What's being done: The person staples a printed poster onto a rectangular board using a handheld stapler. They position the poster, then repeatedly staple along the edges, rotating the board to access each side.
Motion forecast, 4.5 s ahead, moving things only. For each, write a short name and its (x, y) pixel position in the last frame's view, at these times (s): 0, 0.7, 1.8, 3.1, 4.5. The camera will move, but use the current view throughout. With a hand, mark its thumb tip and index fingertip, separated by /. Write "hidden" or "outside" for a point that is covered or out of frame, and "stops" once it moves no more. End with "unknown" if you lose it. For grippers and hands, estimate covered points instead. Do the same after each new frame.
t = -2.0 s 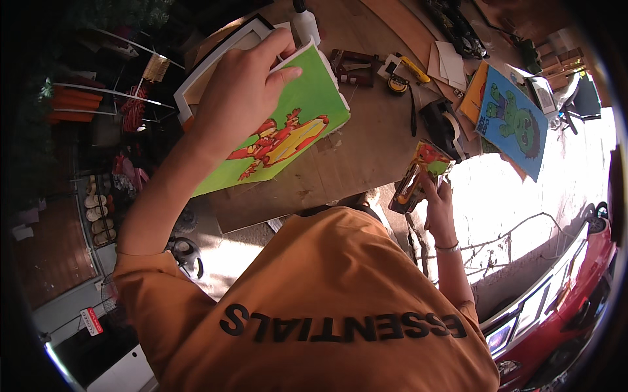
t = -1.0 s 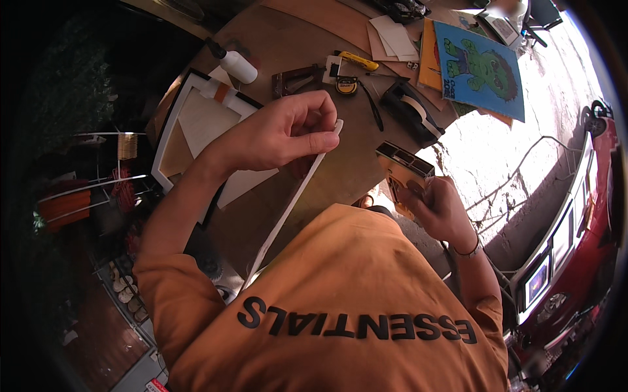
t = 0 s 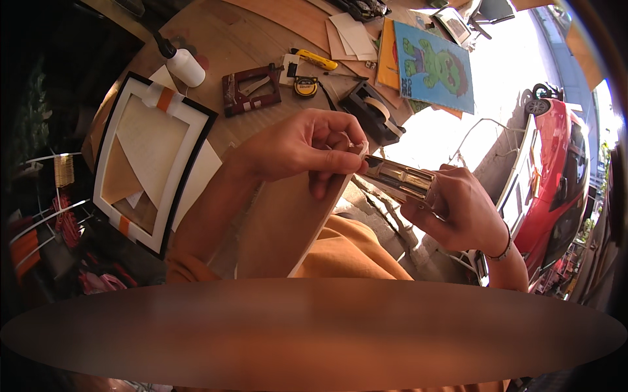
green Iron Man poster on board: (289, 216) (291, 219) (256, 167) (249, 226) (275, 218)
gold metal staple gun: (400, 180) (408, 172) (390, 165) (303, 284) (377, 192)
left hand: (356, 162)/(357, 153) (365, 157)/(366, 152) (198, 244)/(184, 244) (253, 270)/(246, 270) (273, 215)/(266, 213)
right hand: (408, 213)/(421, 207) (405, 196)/(420, 188) (391, 171)/(388, 170) (308, 313)/(337, 315) (377, 198)/(378, 207)

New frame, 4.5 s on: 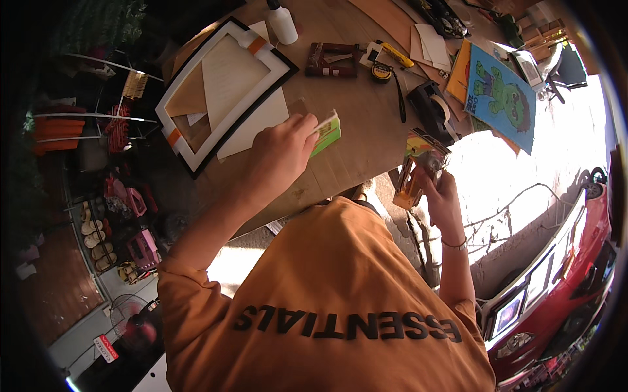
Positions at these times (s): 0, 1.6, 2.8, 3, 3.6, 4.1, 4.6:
green Iron Man poster on board: (319, 137) (291, 135) (310, 142) (310, 145) (295, 174) (273, 197) (277, 199)
gold metal staple gun: (420, 167) (369, 104) (418, 166) (418, 173) (369, 206) (291, 262) (278, 264)
left hand: (318, 134)/(312, 128) (335, 86)/(329, 99) (286, 139)/(273, 123) (258, 181)/(244, 167) (227, 227)/(224, 229) (243, 239)/(240, 239) (256, 245)/(251, 245)
right hand: (418, 170)/(417, 184) (370, 114)/(389, 113) (410, 174)/(425, 199) (412, 182)/(424, 203) (365, 220)/(371, 224) (291, 282)/(300, 272) (276, 280)/(291, 282)

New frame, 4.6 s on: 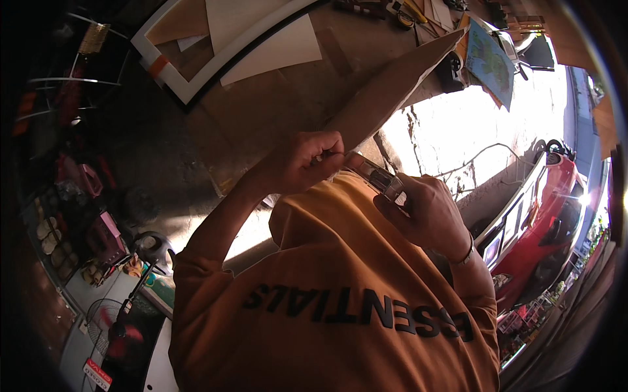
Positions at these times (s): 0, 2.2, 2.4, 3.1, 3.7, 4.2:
green Iron Man poster on board: (383, 98) (430, 96) (434, 98) (425, 105) (416, 96) (349, 59)
gold metal staple gun: (378, 179) (471, 129) (473, 129) (482, 68) (492, 49) (476, 95)
left hand: (341, 162)/(329, 165) (448, 31)/(434, 18) (453, 32)/(438, 22) (461, 40)/(458, 52) (458, 32)/(459, 39) (331, 35)/(309, 11)
right hand: (381, 200)/(396, 200) (473, 135)/(470, 145) (473, 136)/(468, 145) (492, 88)/(491, 86) (493, 62)/(501, 76) (476, 95)/(476, 114)

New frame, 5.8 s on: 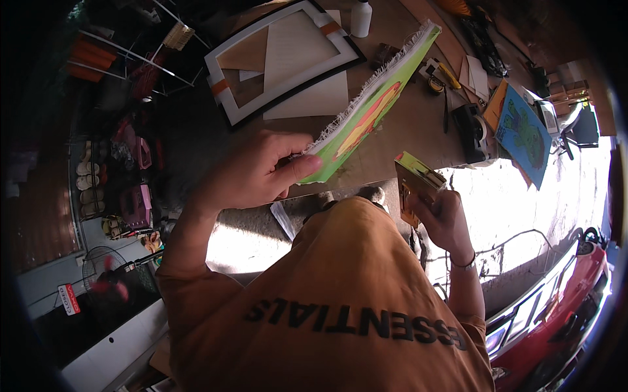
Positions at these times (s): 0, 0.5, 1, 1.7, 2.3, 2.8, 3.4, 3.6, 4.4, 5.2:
green Iron Man poster on board: (371, 113) (376, 122) (385, 133) (349, 109) (386, 121) (376, 102) (403, 123) (406, 125) (388, 110) (373, 100)
gold metal staple gun: (417, 184) (391, 225) (397, 230) (452, 193) (439, 170) (456, 156) (450, 159) (453, 160) (433, 162) (474, 131)
left hand: (317, 162)/(298, 175) (343, 176)/(336, 193) (368, 192)/(351, 205) (357, 85)/(343, 94) (387, 109)/(389, 125) (370, 70)/(387, 78) (416, 125)/(409, 142) (418, 130)/(408, 146) (390, 117)/(387, 133) (375, 109)/(360, 127)
right hand: (410, 201)/(423, 211) (390, 253)/(406, 250) (391, 259)/(412, 254) (447, 200)/(442, 200) (439, 192)/(450, 186) (453, 177)/(469, 187) (452, 180)/(465, 177) (452, 183)/(477, 190) (431, 186)/(450, 184) (451, 153)/(473, 173)

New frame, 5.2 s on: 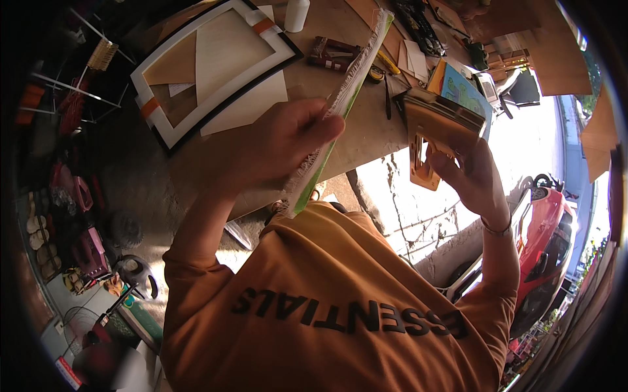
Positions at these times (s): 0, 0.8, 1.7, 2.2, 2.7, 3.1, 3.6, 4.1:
green Iron Man poster on board: (339, 113) (354, 120) (351, 121) (358, 124) (314, 105) (330, 114) (385, 125) (386, 141)
gold metal staple gun: (440, 132) (397, 179) (390, 202) (396, 202) (445, 153) (412, 175) (427, 148) (435, 150)
left hand: (343, 123)/(325, 142) (357, 154)/(355, 174) (344, 173)/(328, 190) (355, 178)/(337, 192) (270, 86)/(304, 130) (340, 82)/(329, 86) (396, 108)/(386, 119) (407, 119)/(392, 130)
right hand: (421, 157)/(440, 170) (405, 203)/(418, 196) (393, 226)/(412, 216) (399, 226)/(419, 220) (451, 160)/(439, 162) (413, 182)/(411, 194) (433, 168)/(431, 162) (441, 169)/(445, 160)

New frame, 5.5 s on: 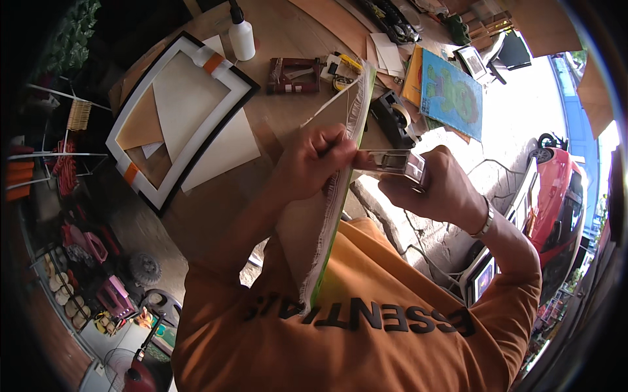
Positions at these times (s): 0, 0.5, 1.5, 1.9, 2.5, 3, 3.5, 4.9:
green Iron Man poster on board: (322, 196) (316, 182) (313, 179) (313, 179) (311, 174) (312, 176) (312, 165) (286, 166)
gold metal staple gun: (392, 167) (398, 145) (398, 128) (391, 117) (401, 105) (391, 94) (400, 88) (402, 78)
left hand: (353, 142)/(353, 159) (357, 124)/(355, 138) (355, 98)/(351, 113) (351, 99)/(353, 117) (359, 85)/(347, 105) (352, 85)/(358, 99) (353, 70)/(345, 89) (318, 60)/(321, 71)
right hand: (392, 191)/(399, 178) (405, 168)/(417, 158) (403, 147)/(422, 149) (398, 143)/(423, 139) (406, 126)/(427, 129) (390, 110)/(417, 113) (403, 106)/(429, 112) (399, 93)/(408, 98)

